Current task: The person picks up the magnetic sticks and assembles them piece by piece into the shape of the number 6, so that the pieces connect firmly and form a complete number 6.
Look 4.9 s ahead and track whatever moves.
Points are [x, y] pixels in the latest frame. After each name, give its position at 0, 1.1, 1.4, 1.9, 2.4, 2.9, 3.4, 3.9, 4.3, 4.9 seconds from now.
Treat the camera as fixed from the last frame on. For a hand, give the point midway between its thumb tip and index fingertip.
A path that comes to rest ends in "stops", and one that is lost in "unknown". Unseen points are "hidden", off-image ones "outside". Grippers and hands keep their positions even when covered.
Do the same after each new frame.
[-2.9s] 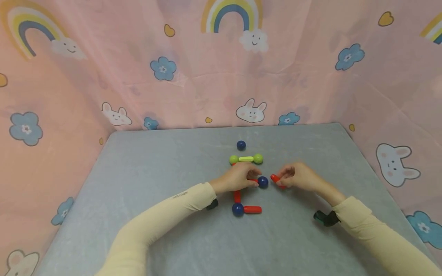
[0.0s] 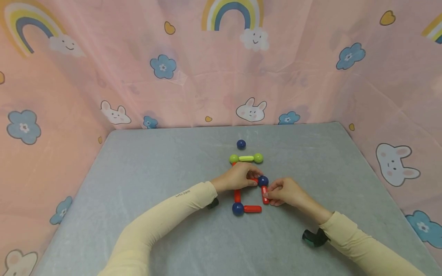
blue magnetic ball: [241, 144] [241, 144] [241, 144] [240, 144] [247, 146] [263, 177] [269, 202] [268, 207] stops
left hand: [266, 179] [260, 196] [259, 207] [256, 209] [257, 208] [257, 208] [257, 208] [257, 209] [256, 209] [266, 189]
right hand: [271, 195] [255, 145] [248, 141] [244, 143] [251, 146] [267, 176] [272, 200] [272, 206] stops

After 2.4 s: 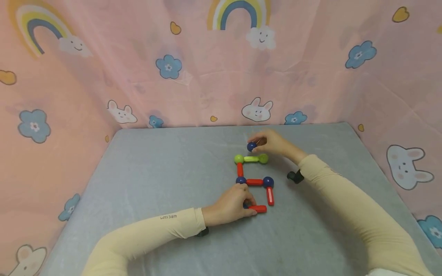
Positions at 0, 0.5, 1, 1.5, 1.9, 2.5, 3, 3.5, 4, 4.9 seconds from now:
blue magnetic ball: [252, 146] [269, 178] [274, 203] [273, 209] stops
left hand: [262, 210] [262, 209] [262, 210] [262, 210] [261, 211] [272, 190] [277, 192] [276, 194] [276, 194] [264, 164]
right hand: [256, 147] [273, 177] [278, 202] [277, 208] stops

